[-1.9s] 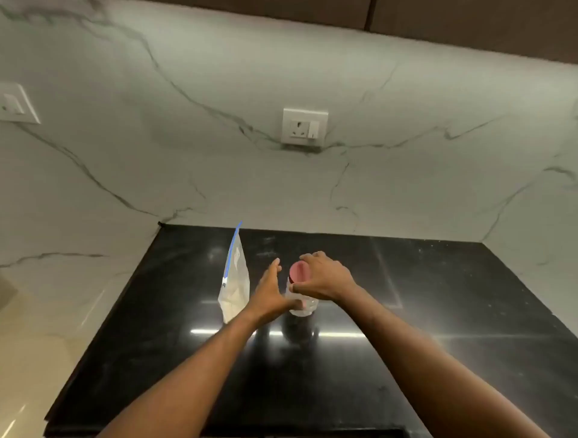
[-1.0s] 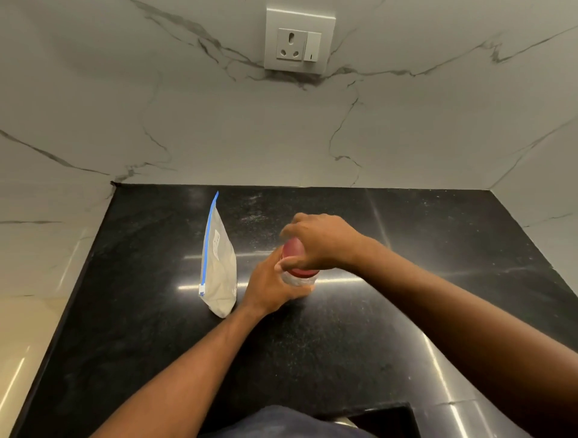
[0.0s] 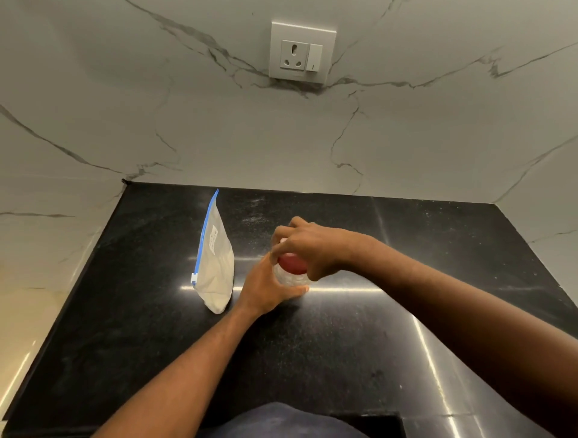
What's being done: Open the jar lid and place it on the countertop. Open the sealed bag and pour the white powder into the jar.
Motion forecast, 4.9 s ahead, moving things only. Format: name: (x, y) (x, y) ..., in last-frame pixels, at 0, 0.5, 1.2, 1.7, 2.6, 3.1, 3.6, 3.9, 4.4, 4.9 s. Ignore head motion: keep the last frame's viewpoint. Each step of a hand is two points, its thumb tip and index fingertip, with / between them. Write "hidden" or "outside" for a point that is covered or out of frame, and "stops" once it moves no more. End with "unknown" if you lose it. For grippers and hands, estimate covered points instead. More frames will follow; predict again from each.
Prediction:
red jar lid: (294, 259) (337, 256) (332, 263) (328, 268) stops
clear bag with blue zipper: (214, 258) (214, 258) (215, 248) (215, 269) (213, 265) (212, 270) stops
left hand: (312, 289)/(293, 251) (313, 289)/(288, 249) (247, 283)/(243, 273) (199, 288)/(189, 280) (186, 294)/(186, 296) (189, 238)/(196, 237) (204, 246)/(209, 243) (203, 253)/(209, 245) (197, 255)/(205, 249) (198, 251)/(205, 247)
right hand: (306, 272)/(270, 258) (323, 263)/(347, 262) (267, 230)/(267, 218) (190, 271)/(175, 273) (224, 206)/(214, 203) (208, 227)/(213, 238) (210, 239)/(206, 245) (208, 237)/(204, 246) (207, 242)/(205, 250) (210, 247)/(203, 255)

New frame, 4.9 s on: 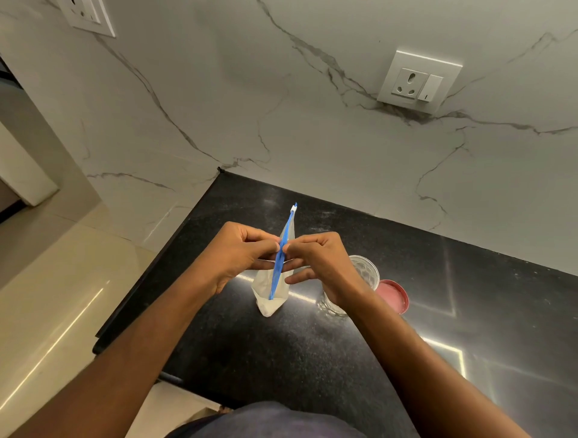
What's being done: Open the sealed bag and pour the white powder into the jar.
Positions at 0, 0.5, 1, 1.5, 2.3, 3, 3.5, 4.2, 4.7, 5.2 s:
clear bag with blue zipper: (275, 268) (277, 268) (277, 268) (324, 202) (428, 222) (441, 259) (430, 261) stops
left hand: (276, 246)/(283, 245) (244, 226)/(246, 226) (306, 216)/(289, 224) (354, 165)/(333, 183) (448, 168)/(431, 184) (384, 232)/(388, 229) (363, 241)/(368, 234) (359, 235)/(362, 231) (358, 238)/(364, 234) (358, 240)/(364, 233)
right hand: (286, 246)/(279, 251) (312, 249)/(312, 253) (298, 253)/(290, 254) (373, 222)/(366, 221) (483, 252)/(495, 247) (529, 246)/(546, 249) (514, 244)/(529, 246) (514, 230)/(529, 228) (507, 230)/(522, 226) (507, 224)/(522, 219)

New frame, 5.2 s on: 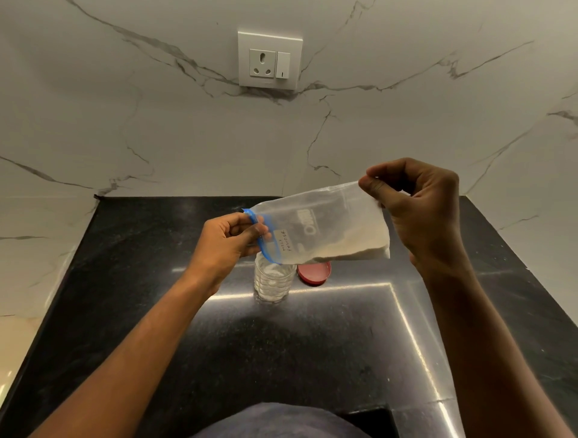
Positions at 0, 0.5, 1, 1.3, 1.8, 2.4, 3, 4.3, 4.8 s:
clear bag with blue zipper: (322, 226) (320, 225) (322, 225) (320, 224) (324, 223) (323, 225) (323, 224) (322, 231) (323, 239)
left hand: (260, 229)/(264, 220) (259, 228)/(263, 220) (261, 228)/(264, 217) (261, 228)/(264, 219) (263, 230)/(265, 221) (264, 230)/(266, 220) (264, 231)/(266, 221) (331, 220)/(317, 179) (356, 208)/(361, 207)
right hand: (365, 177)/(372, 170) (361, 177)/(367, 169) (358, 174)/(365, 165) (353, 170)/(360, 160) (360, 174)/(368, 163) (361, 175)/(369, 164) (361, 175)/(367, 167) (363, 189)/(369, 185) (351, 251)/(366, 214)

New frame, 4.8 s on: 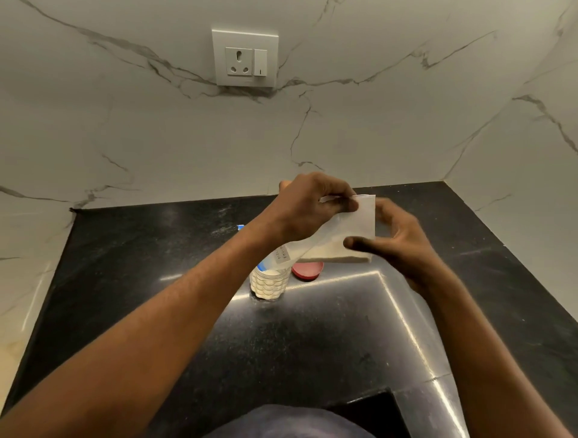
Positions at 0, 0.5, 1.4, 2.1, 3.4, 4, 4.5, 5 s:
clear bag with blue zipper: (316, 235) (314, 227) (311, 227) (308, 224) (305, 221) (303, 217) stops
left hand: (345, 201)/(350, 200) (255, 194)/(241, 187) (255, 232)/(264, 230) stops
right hand: (344, 244)/(355, 206) (353, 225)/(351, 228) (348, 221)/(344, 226) (342, 214)/(343, 223) (332, 205)/(343, 222) (332, 200)/(345, 221) (327, 204)/(342, 216) (326, 198)/(353, 219)

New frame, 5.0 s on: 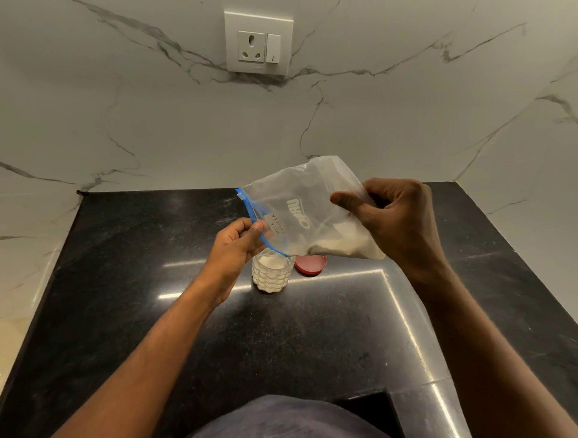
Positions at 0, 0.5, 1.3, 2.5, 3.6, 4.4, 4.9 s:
clear bag with blue zipper: (309, 210) (309, 208) (307, 219) (294, 210) (296, 207) (301, 209) (293, 210)
left hand: (259, 225)/(268, 224) (258, 225)/(266, 225) (254, 227)/(265, 228) (247, 235)/(255, 245) stops
right hand: (334, 193)/(361, 216) (336, 189)/(362, 208) (345, 209)/(343, 212) (343, 206)/(347, 202) (334, 218)/(336, 215) (344, 217)/(346, 214) (333, 220)/(340, 222)

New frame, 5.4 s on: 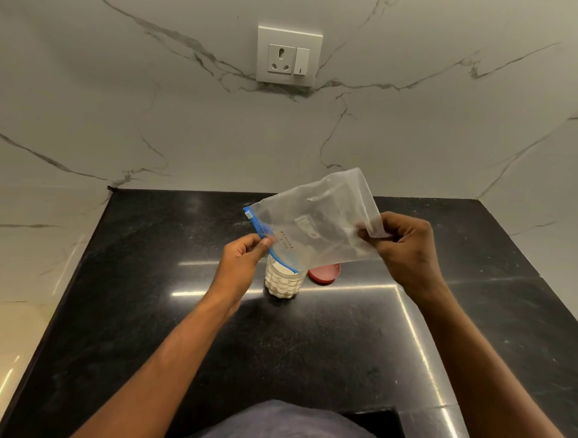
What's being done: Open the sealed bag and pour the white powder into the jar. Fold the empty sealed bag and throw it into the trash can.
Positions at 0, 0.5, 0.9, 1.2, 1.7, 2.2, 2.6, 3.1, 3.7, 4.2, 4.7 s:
clear bag with blue zipper: (314, 222) (316, 228) (315, 233) (315, 230) (314, 230) (329, 212) (315, 206) (283, 224) (270, 243) (274, 235) (282, 224)
left hand: (267, 240)/(273, 248) (273, 237)/(283, 238) (270, 240)/(280, 241) (266, 239)/(276, 243) (269, 243)/(277, 248) (260, 207)/(268, 209) (264, 193)/(259, 169) (251, 222)/(250, 179) (269, 182)/(277, 176) (263, 180)/(268, 182) (220, 186)/(224, 180)
right hand: (358, 231)/(357, 225) (354, 203)/(344, 194) (342, 211)/(346, 188) (359, 241)/(358, 236) (354, 233)/(351, 225) (377, 220)/(368, 226) (349, 252)/(345, 233) (338, 174)/(342, 156) (277, 181)/(273, 179) (283, 175)/(283, 173) (317, 157)/(314, 153)

